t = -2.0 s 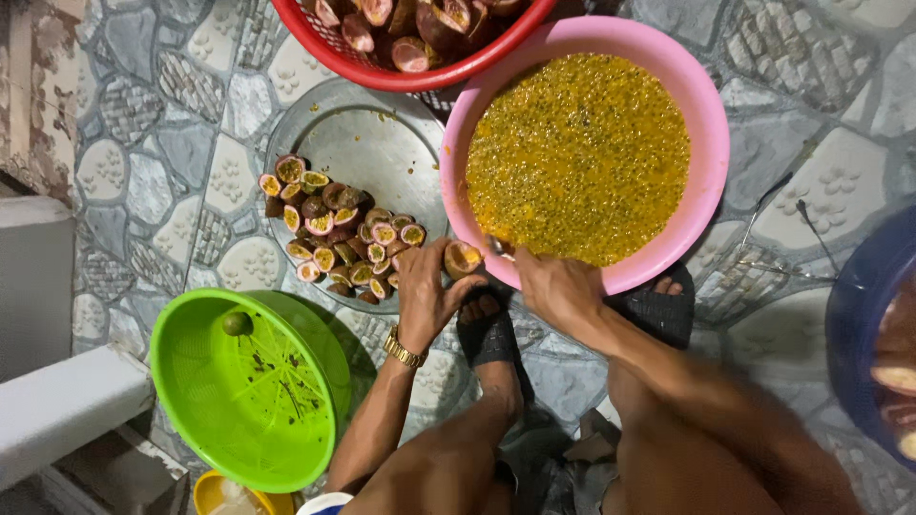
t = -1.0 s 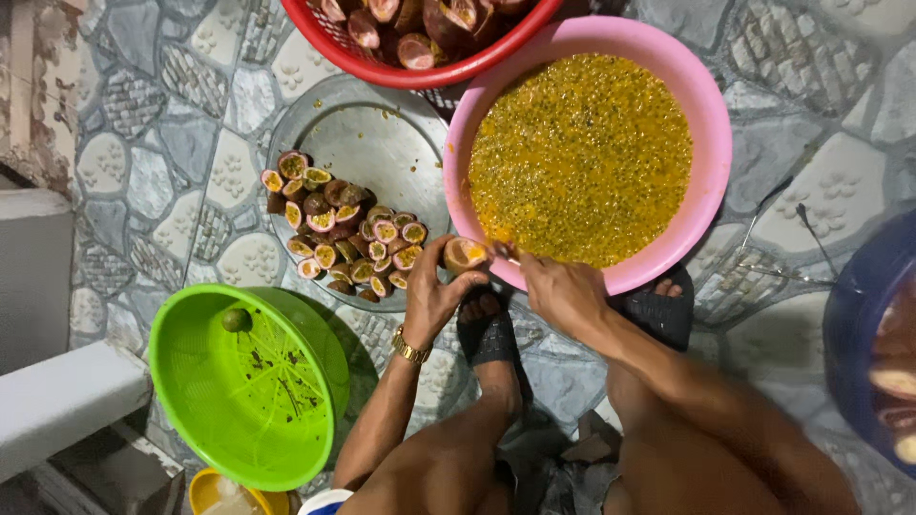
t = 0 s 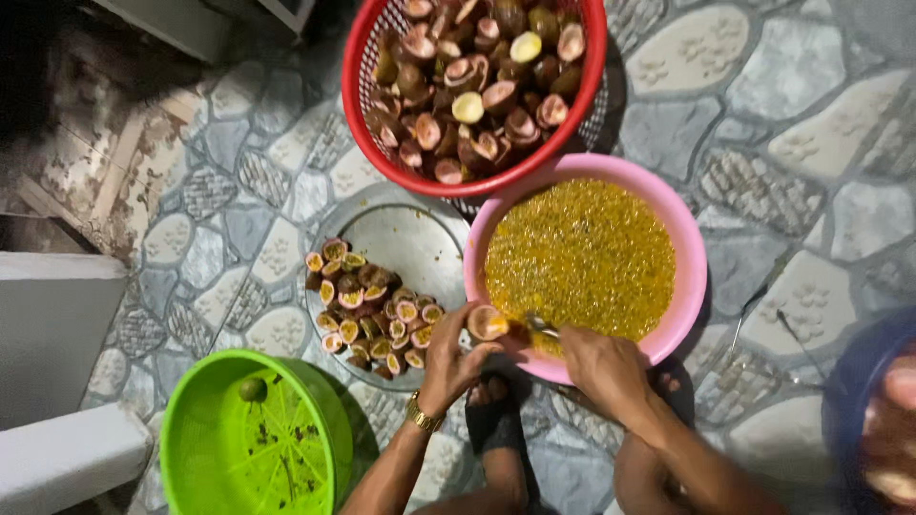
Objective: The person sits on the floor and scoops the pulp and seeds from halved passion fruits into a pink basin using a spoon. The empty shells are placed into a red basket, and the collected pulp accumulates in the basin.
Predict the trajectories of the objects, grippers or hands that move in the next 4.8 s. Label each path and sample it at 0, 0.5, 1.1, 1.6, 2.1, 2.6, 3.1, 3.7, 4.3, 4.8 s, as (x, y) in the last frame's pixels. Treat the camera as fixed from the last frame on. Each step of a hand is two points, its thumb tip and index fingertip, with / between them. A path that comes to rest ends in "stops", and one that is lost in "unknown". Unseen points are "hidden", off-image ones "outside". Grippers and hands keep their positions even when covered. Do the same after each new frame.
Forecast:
metal spoon: (544, 328) (559, 348) (568, 371) (527, 370) (504, 367) (548, 369) (555, 369) (552, 371) (566, 373) (562, 363)
passion fruit half: (487, 323) (454, 54) hidden hidden hidden hidden hidden hidden hidden hidden
passion fruit half: hidden hidden hidden hidden hidden hidden hidden hidden (466, 365) (502, 382)
left hand: (503, 343)/(478, 297) (488, 93)/(419, 12) (381, 279)/(377, 265) (395, 278)/(383, 267) (406, 285)/(395, 276) (397, 277)/(396, 275) (398, 287)/(395, 278) (397, 307)/(396, 281) (449, 373)/(489, 342) (489, 389)/(536, 370)
right hand: (565, 346)/(570, 354) (582, 366)/(582, 362) (593, 389)/(592, 387) (543, 387)/(546, 402) (531, 439)/(511, 404) (569, 384)/(571, 396) (577, 385)/(579, 388) (575, 385)/(577, 388) (586, 386)/(587, 384) (593, 396)/(581, 373)

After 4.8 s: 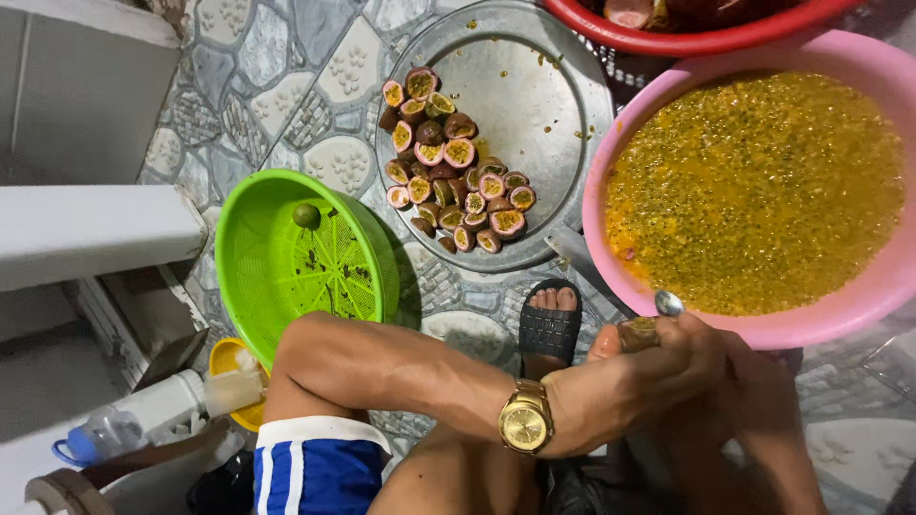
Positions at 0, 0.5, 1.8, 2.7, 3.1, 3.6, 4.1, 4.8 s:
metal spoon: (673, 308) (737, 297) (707, 264) (696, 252) (710, 257) (700, 257) (717, 249) (685, 256)
passion fruit half: (638, 335) hidden (674, 246) (675, 235) (668, 225) (671, 221) (662, 225) (658, 232)
left hand: (621, 339)/(689, 335) (752, 328)/(740, 329) (665, 266)/(686, 213) (667, 255)/(691, 203) (654, 241)/(676, 191) (659, 234)/(682, 186) (647, 229)/(670, 189) (644, 245)/(666, 201)
right hand: (701, 357)/(692, 326) (756, 334)/(758, 323) (744, 297)/(717, 294) (727, 274)/(712, 267) (751, 282)/(724, 262) (743, 294)/(718, 276) (751, 291)/(735, 267) (717, 285)/(695, 267)

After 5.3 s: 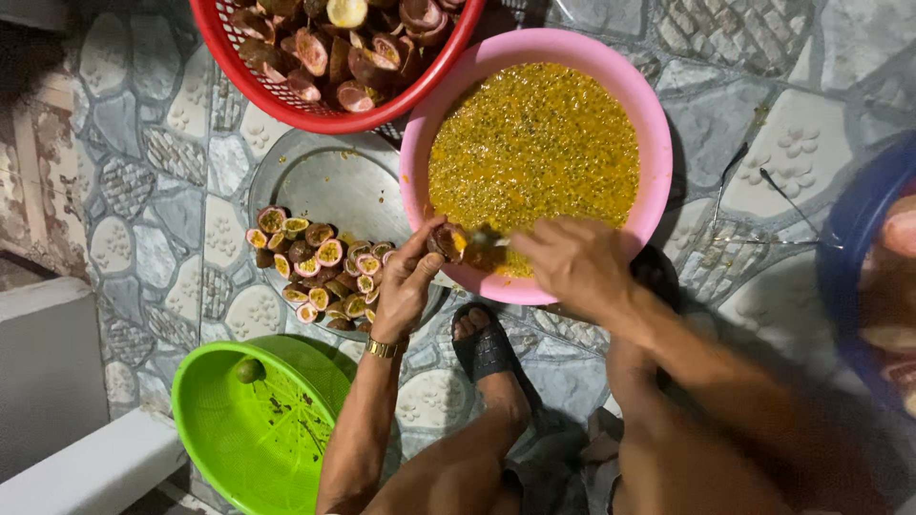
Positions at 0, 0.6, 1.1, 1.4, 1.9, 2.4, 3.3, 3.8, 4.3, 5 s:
metal spoon: (494, 240) (510, 242) (449, 248) (446, 252) (464, 251) (452, 260) (467, 252) (494, 267) (509, 272) (504, 283)
passion fruit half: (448, 242) (435, 253) (427, 259) (425, 261) (419, 267) (428, 271) (432, 274) (385, 250) hidden hidden
left hand: (435, 250)/(435, 212) (439, 266)/(428, 233) (428, 275)/(411, 246) (426, 273)/(409, 247) (422, 280)/(401, 253) (431, 283)/(412, 257) (444, 289)/(421, 261) (395, 256)/(374, 237) (263, 111)/(235, 86) (390, 270)/(373, 252)
right hand: (540, 241)/(507, 239) (542, 254)/(536, 261) (474, 268)/(474, 266) (470, 276)/(472, 275) (490, 279)/(491, 276) (477, 275)/(472, 272) (492, 272)/(491, 270) (515, 277)/(524, 282) (535, 290)/(537, 286) (533, 297)/(528, 291)

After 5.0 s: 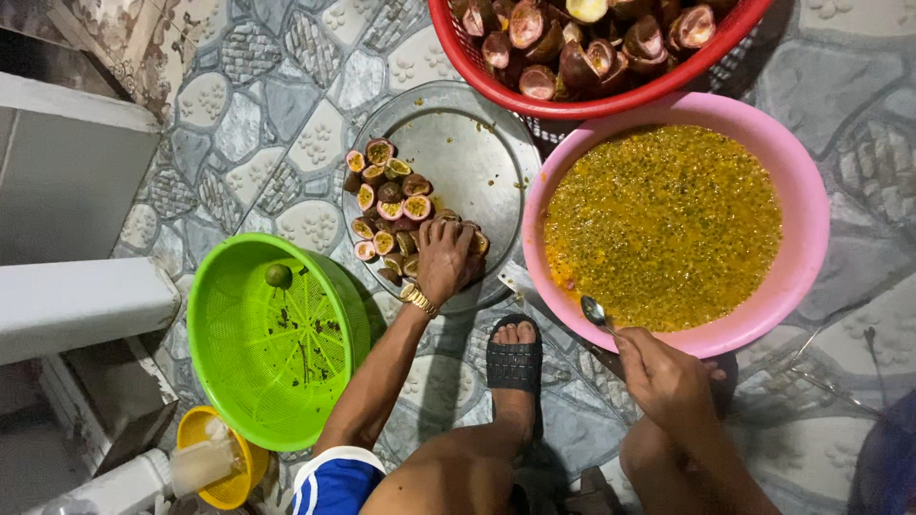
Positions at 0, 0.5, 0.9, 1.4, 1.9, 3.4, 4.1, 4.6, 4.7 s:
metal spoon: (600, 318) (603, 313) (604, 312) (603, 311) (612, 294) (620, 285) (608, 287) (636, 281) (626, 279)
passion fruit half: hidden hidden hidden (497, 239) (508, 239) (594, 273) (588, 276) (571, 274) (561, 275)
left hand: (475, 252)/(470, 228) (484, 247)/(473, 228) (488, 253)/(473, 226) (500, 253)/(489, 222) (522, 256)/(506, 217) (600, 287)/(603, 251) (586, 292)/(595, 256) (576, 290)/(574, 257) (565, 290)/(564, 259)
right hand: (624, 344)/(619, 336) (628, 347)/(620, 332) (631, 345)/(624, 332) (627, 342)/(616, 337) (644, 321)/(628, 313) (650, 307)/(641, 292) (645, 308)/(626, 300) (665, 309)/(649, 294) (659, 305)/(643, 301)

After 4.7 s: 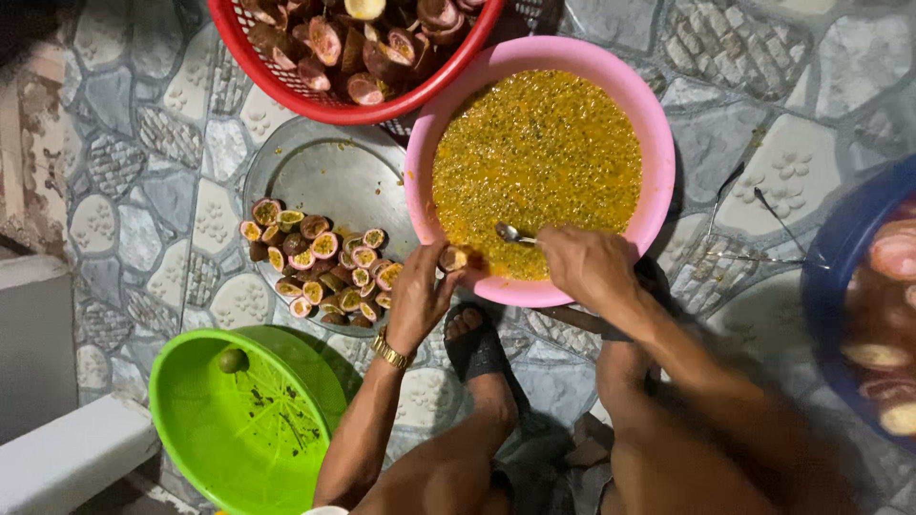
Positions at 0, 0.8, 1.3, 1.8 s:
metal spoon: (517, 236) (459, 265) (473, 263) (474, 257)
passion fruit half: (452, 259) (434, 266) stops
left hand: (462, 271)/(449, 244) (448, 281)/(433, 257) (452, 281)/(428, 260) (455, 279)/(421, 250)
right hand: (552, 249)/(541, 250) (484, 279)/(481, 277) (496, 284)/(497, 280) (504, 284)/(507, 289)

